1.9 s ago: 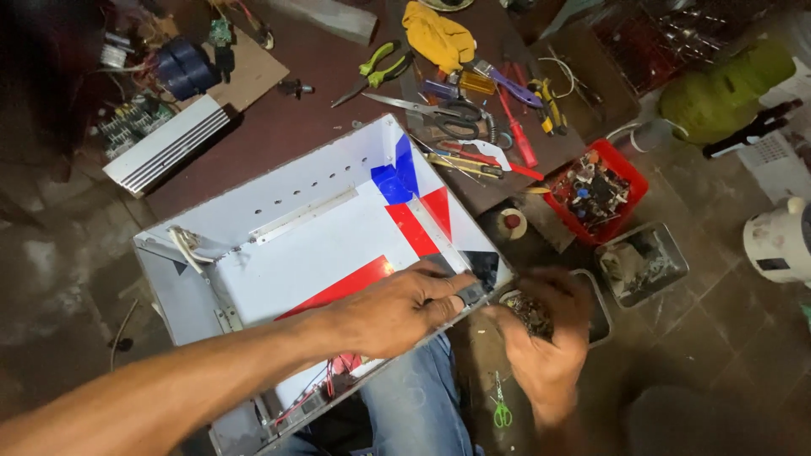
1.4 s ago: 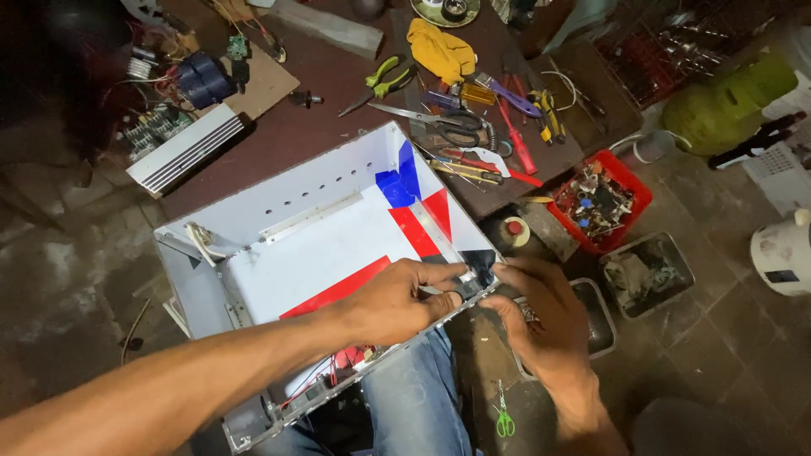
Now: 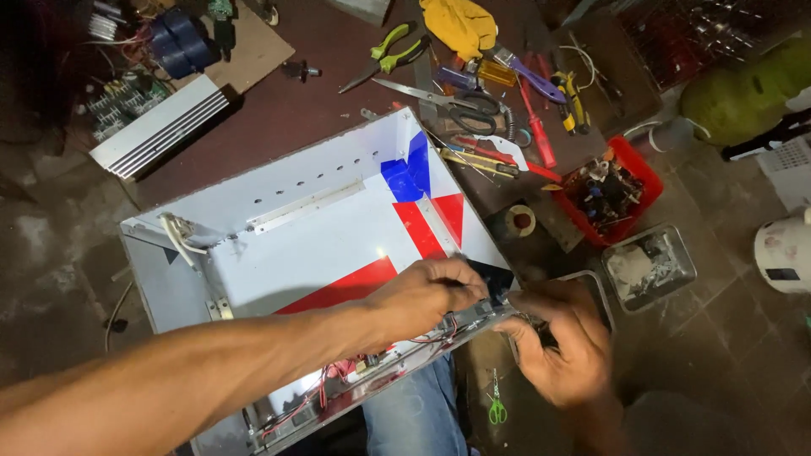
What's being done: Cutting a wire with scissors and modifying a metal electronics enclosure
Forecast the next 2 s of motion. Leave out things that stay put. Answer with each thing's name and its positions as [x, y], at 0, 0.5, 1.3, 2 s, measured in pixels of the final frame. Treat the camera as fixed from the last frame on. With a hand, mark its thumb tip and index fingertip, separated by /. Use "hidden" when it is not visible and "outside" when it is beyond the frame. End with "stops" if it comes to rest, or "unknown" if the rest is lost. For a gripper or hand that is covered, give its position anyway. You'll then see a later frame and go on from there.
left hand: [478, 297]/[486, 299] [495, 280]/[462, 304] [476, 294]/[486, 305] [474, 307]/[475, 319]

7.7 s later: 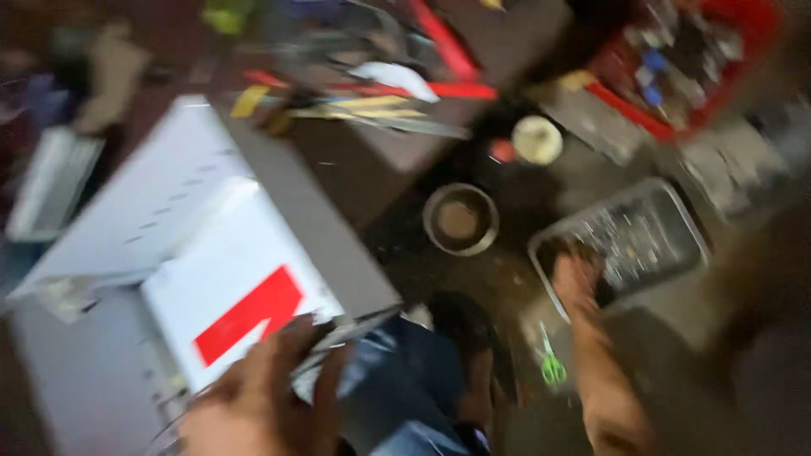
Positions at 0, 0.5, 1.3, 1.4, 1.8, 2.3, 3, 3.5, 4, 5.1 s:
open metal enclosure with red and blue markings: [203, 298] [160, 329] [107, 342] [105, 347] [99, 363] [113, 351] [143, 331] [134, 338] [144, 333] [137, 338]
left hand: [347, 349]/[307, 319] [341, 381]/[280, 306] [337, 401]/[188, 297] [335, 402]/[185, 298] [330, 405]/[169, 308] [305, 403]/[164, 311] [319, 398]/[174, 306] [314, 398]/[164, 311] [317, 399]/[186, 297] [295, 391]/[185, 303]
right hand: [565, 267]/[556, 245] [469, 253]/[466, 233] [288, 302]/[274, 339] [285, 306]/[263, 346] [281, 304]/[242, 349] [297, 294]/[279, 338] [306, 299]/[317, 311] [295, 294]/[305, 316] [312, 297]/[318, 319] [290, 295]/[293, 330]

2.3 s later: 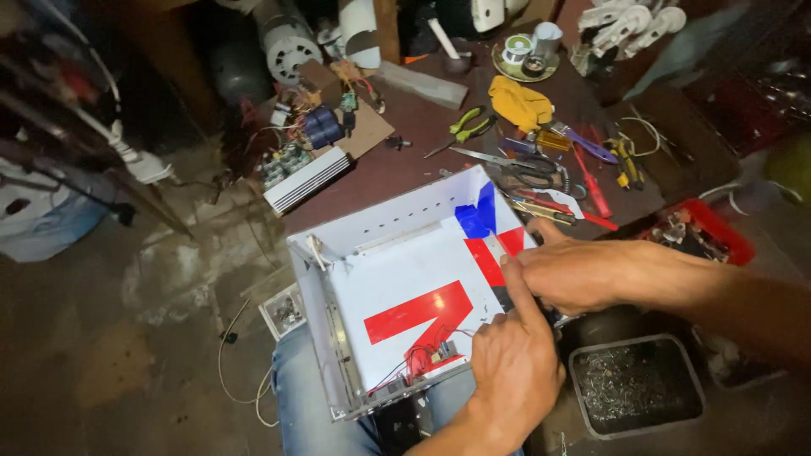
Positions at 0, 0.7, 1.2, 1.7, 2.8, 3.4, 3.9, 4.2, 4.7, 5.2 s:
right hand: [574, 283]/[566, 303] [555, 293]/[555, 304] [555, 287]/[558, 302] [561, 293]/[571, 305] [562, 284]/[566, 303] [555, 290]/[562, 301] stops

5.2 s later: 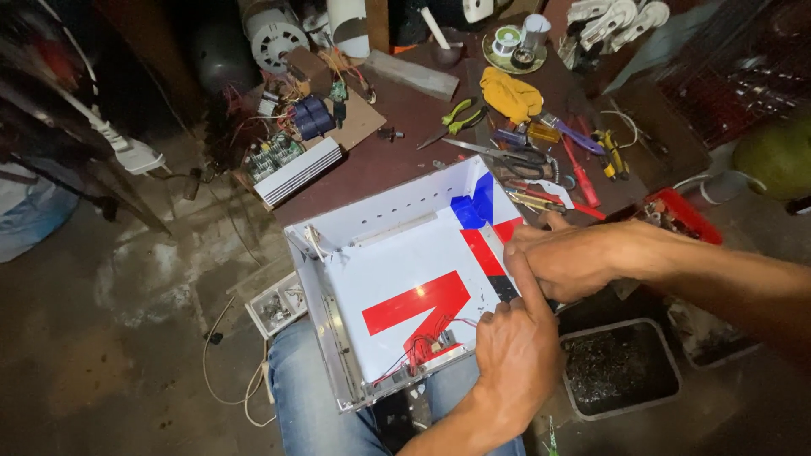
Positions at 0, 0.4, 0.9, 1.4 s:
left hand: [532, 342]/[510, 255] [535, 339]/[509, 254] [547, 349]/[511, 254] [553, 350]/[511, 255]
right hand: [554, 275]/[555, 287] [552, 279]/[562, 290] [554, 280]/[561, 292] [542, 288]/[543, 280]

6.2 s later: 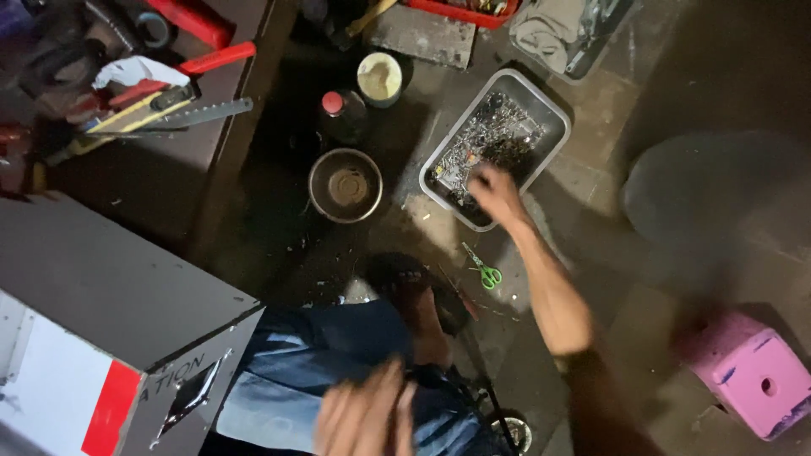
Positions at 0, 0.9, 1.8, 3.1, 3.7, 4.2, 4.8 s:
small silver screw: hidden [480, 354] [482, 340] [500, 325] [491, 320] [508, 300] hidden
left hand: [409, 384]/[398, 363] [477, 367]/[482, 369] [466, 346]/[475, 364] [478, 338]/[491, 361] [464, 356]/[474, 377] [473, 363]/[482, 357] [478, 306]/[500, 281]
right hand: [471, 183]/[466, 175] [484, 354]/[477, 341] [484, 340]/[486, 318] [516, 316]/[498, 292] [507, 306]/[499, 272] [521, 275]/[507, 251] [552, 268]/[533, 249]

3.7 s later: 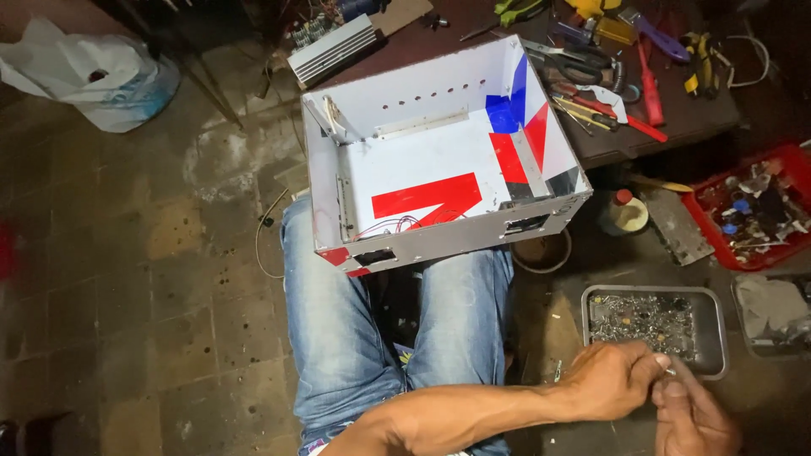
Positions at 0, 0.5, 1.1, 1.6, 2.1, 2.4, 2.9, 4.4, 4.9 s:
open metal enclosure with red and blue markings: [435, 158] [435, 158] [435, 158] [435, 158] [435, 158] [435, 158] [429, 155] [422, 163] [413, 163]
small silver screw: [669, 371] [680, 377] hidden hidden [568, 354] hidden hidden hidden [527, 233]
left hand: [663, 359]/[639, 383] [670, 366]/[647, 382] [684, 350]/[688, 361] [670, 377]/[664, 378] [554, 350]/[561, 360] [479, 196]/[479, 205] [525, 195]/[520, 205] [511, 199]/[511, 205] [509, 199]/[502, 205]
right hand: [669, 382]/[678, 361] [679, 383]/[676, 363] [715, 396]/[690, 383] [666, 381]/[677, 369] [565, 360]/[582, 338] [540, 320]/[546, 308] [525, 290]/[531, 283] [519, 246]/[520, 243] [523, 236]/[527, 240]

